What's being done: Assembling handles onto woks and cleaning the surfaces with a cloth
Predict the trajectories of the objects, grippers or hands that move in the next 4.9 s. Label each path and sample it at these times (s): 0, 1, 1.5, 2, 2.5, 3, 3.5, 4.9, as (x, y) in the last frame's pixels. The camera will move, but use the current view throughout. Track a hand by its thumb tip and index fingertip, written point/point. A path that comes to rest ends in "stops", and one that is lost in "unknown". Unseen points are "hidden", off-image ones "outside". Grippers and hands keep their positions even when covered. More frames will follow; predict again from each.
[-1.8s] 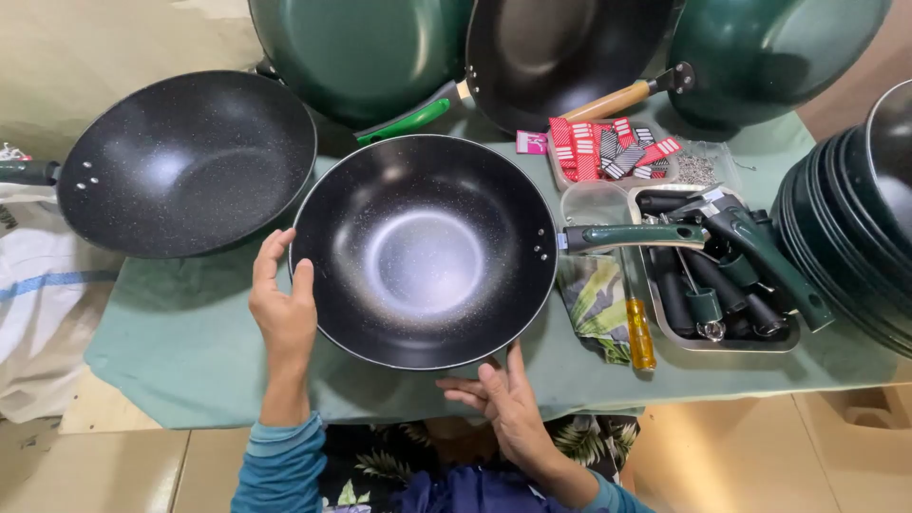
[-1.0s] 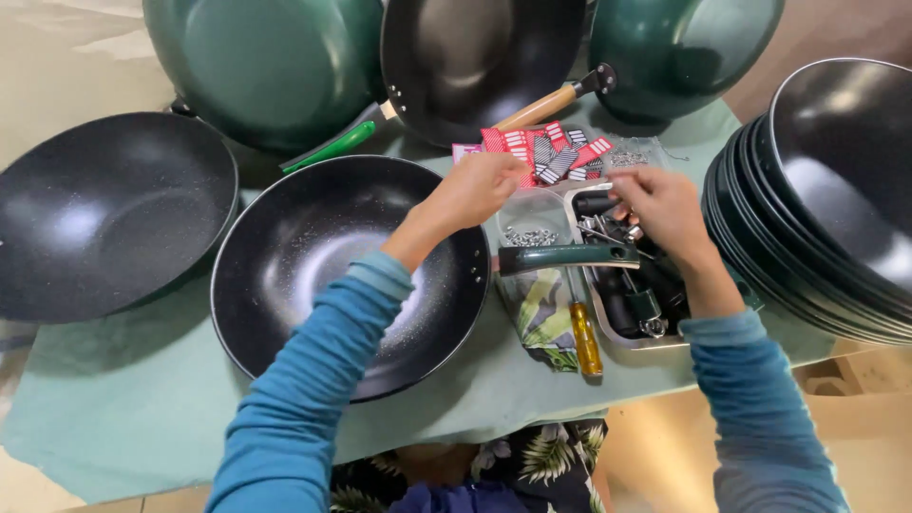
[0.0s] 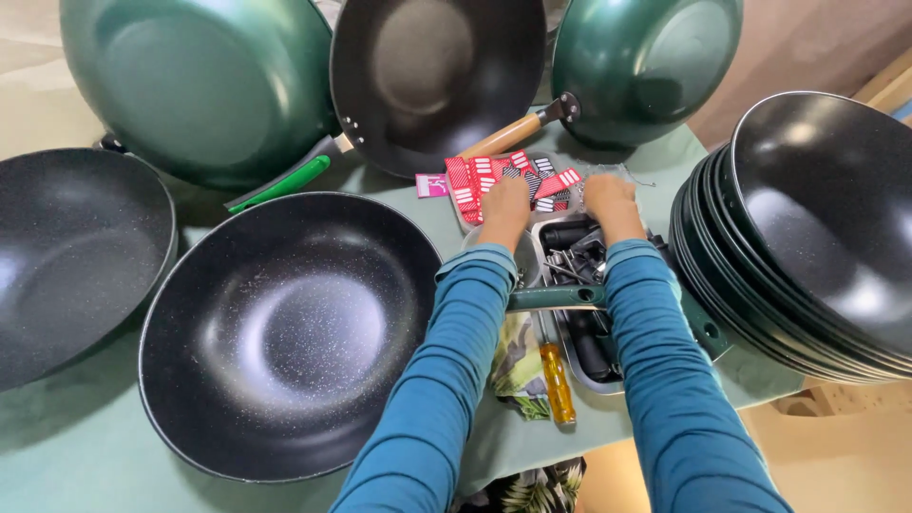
black and white striped tag: hidden (506, 233) (353, 456) (374, 509) (353, 496) (382, 473) (358, 480) (365, 493)
small metal ball chain: hidden (581, 241) (442, 418) (411, 443) (374, 474) (398, 423) (397, 457) (375, 472)
left hand: (515, 195)/(517, 193) (491, 238)/(496, 225) (340, 481)/(349, 417) outside/(384, 450) (352, 497)/(376, 465) (395, 489)/(394, 445) (377, 493)/(372, 454) outside/(362, 452)
right hand: (595, 191)/(595, 192) (592, 215)/(585, 214) (447, 417)/(437, 409) (361, 498)/(353, 483) (389, 470)/(378, 458) (410, 430)/(403, 397) (413, 456)/(401, 434) (380, 470)/(377, 486)

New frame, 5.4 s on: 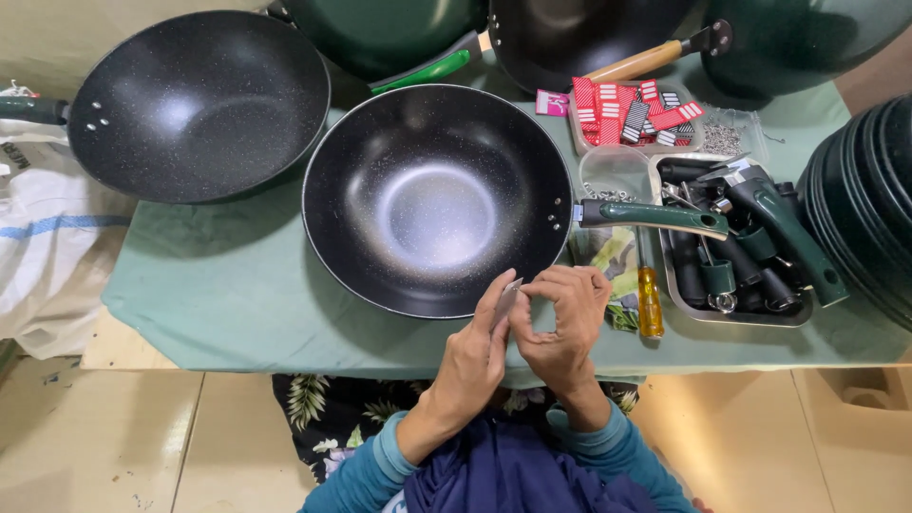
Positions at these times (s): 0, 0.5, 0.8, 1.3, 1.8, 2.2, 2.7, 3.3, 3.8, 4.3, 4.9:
black and white striped tag: (503, 305) (506, 314) (510, 300) (505, 329) (509, 299) (543, 317) (568, 333) (595, 319) (603, 346) (618, 359) (640, 331)
small metal ball chain: (519, 286) (520, 284) (519, 286) (515, 293) (529, 291) (539, 290) (557, 277) hidden hidden hidden (651, 328)
left hand: (507, 323)/(506, 275) (511, 327)/(510, 279) (504, 313)/(516, 282) (508, 305)/(512, 290) (498, 298)/(495, 294) (526, 291)/(532, 283) (549, 309)/(534, 270) (456, 305)/(480, 299) (531, 310)/(545, 300) (617, 312)/(623, 302) (641, 319)/(645, 314)
right hand: (527, 291)/(527, 291) (520, 289)/(524, 290) (522, 289)/(522, 284) (521, 296)/(519, 290) (530, 299)/(519, 287) (528, 308)/(540, 269) (563, 282)/(558, 274) (602, 269)/(595, 263) (609, 297)/(603, 293) (619, 310)/(614, 308) (657, 345)/(657, 327)

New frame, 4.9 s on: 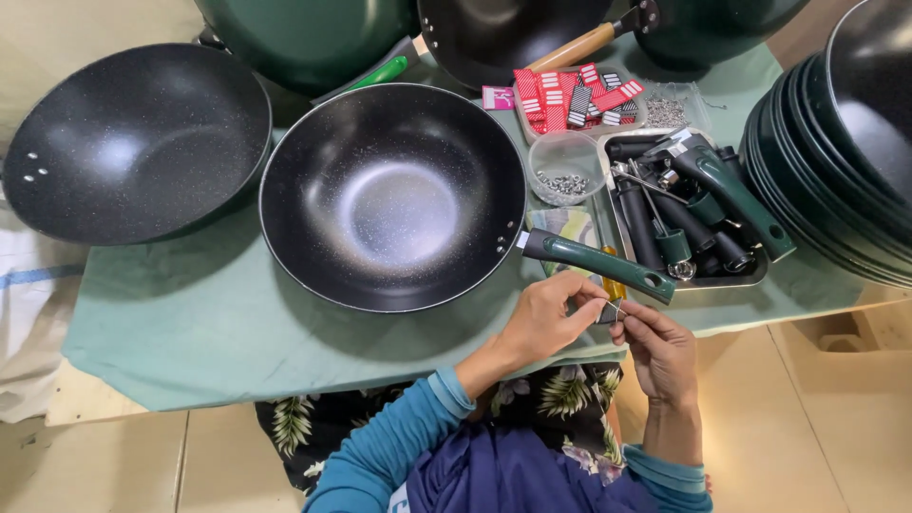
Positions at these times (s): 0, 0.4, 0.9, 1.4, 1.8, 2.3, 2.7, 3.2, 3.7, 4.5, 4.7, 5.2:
black and white striped tag: (606, 311) (614, 301) (614, 291) (621, 306) (620, 304) hidden hidden hidden hidden hidden hidden hidden
left hand: (600, 299)/(604, 294) (613, 307)/(614, 303) (638, 287)/(637, 281) (637, 275)/(639, 274) (634, 275)/(638, 272) (634, 275)/(636, 274) (635, 283)/(635, 284) (635, 285)/(632, 285) (642, 292)/(635, 298) (648, 299)/(642, 300) (651, 302)/(648, 305) (642, 293)/(644, 296)
right hand: (627, 322)/(625, 304) (637, 296)/(649, 290) (637, 279)/(641, 267) (645, 291)/(673, 270) (643, 284)/(647, 279) (641, 287)/(665, 264) (637, 289)/(659, 262) (638, 293)/(666, 264) (634, 318)/(649, 282) (639, 313)/(645, 282) (644, 304)/(646, 275) (634, 299)/(657, 270)

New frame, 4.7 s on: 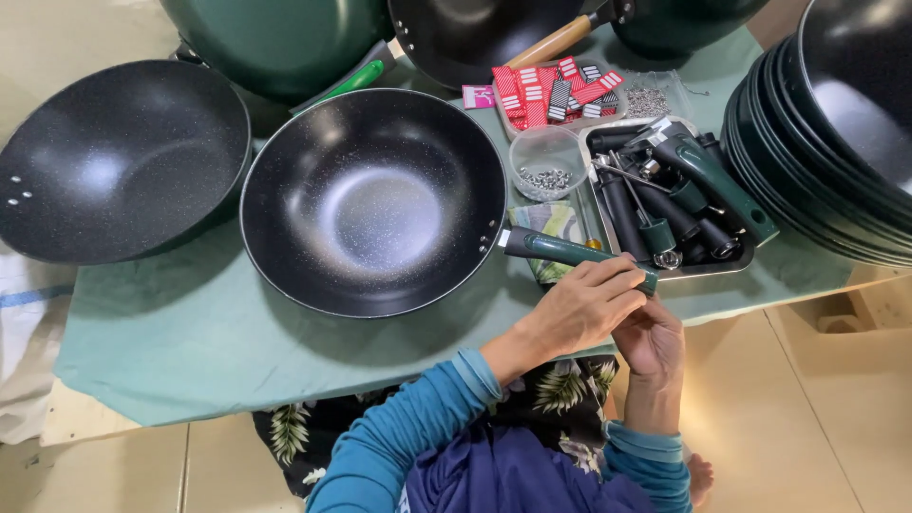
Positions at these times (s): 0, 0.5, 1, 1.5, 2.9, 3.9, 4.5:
left hand: (641, 296)/(638, 299) (632, 288)/(633, 290) (628, 286)/(628, 287) (631, 291)/(631, 293) (627, 300)/(633, 297) (622, 288)/(624, 281) (629, 278)/(648, 249)
right hand: (637, 298)/(637, 269) (628, 293)/(650, 262) (633, 295)/(660, 263) (634, 322)/(642, 274) (632, 280)/(652, 268) (640, 271)/(645, 271) (646, 275)/(649, 272)

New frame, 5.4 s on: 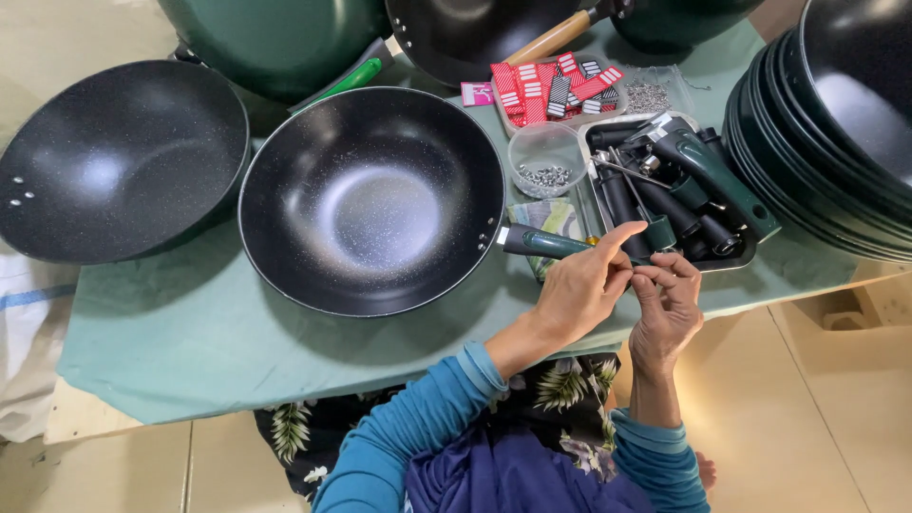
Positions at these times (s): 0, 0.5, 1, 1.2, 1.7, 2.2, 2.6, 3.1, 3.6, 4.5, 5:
left hand: (624, 271)/(641, 224) (620, 267)/(646, 227) (616, 260)/(660, 228) (613, 258)/(661, 226) (623, 262)/(648, 212) (617, 262)/(650, 219) (618, 267)/(641, 213) (619, 268)/(643, 215) (617, 261)/(652, 228) (591, 248)/(610, 216) (515, 271)/(519, 258)
right hand: (637, 272)/(642, 268) (641, 273)/(646, 268) (635, 271)/(644, 268) (633, 273)/(643, 268) (631, 268)/(643, 264) (634, 266)/(641, 265) (639, 266)/(647, 264) (631, 269)/(640, 265) (630, 267)/(637, 265) (640, 295)/(645, 292) (532, 265)/(544, 244)

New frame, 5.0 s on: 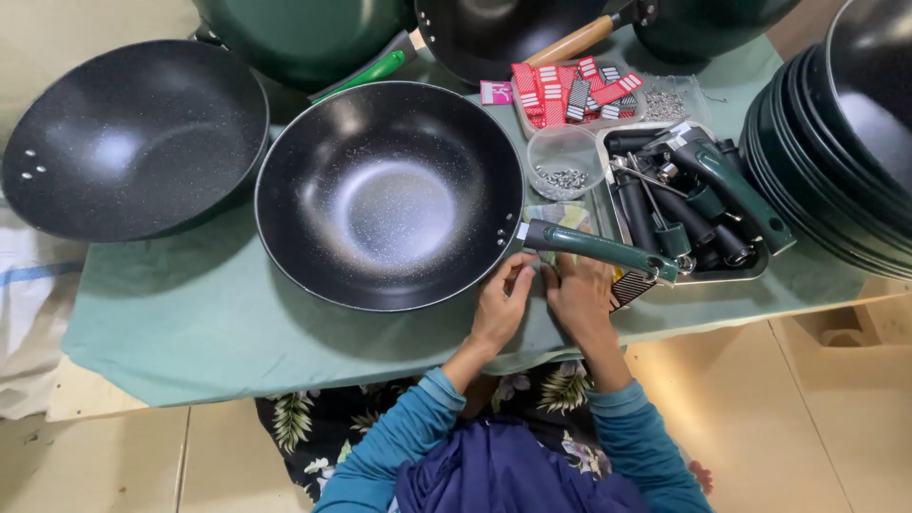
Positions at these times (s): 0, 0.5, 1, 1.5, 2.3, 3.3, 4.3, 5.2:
green patterned cloth: (563, 228) (570, 309) (618, 242) (591, 238) (594, 243) (591, 239) (599, 254) (592, 258)
left hand: (530, 271)/(534, 257) (522, 263)/(523, 244) (524, 268)/(533, 244) (528, 267)/(539, 243) (521, 266)/(529, 240) stops
right hand: (544, 266)/(557, 245) (588, 316)/(600, 308) (601, 262)/(617, 259) (571, 265)/(559, 215) (597, 268)/(578, 210) (576, 259)/(562, 212) (526, 237)/(518, 208) (593, 269)/(587, 225)

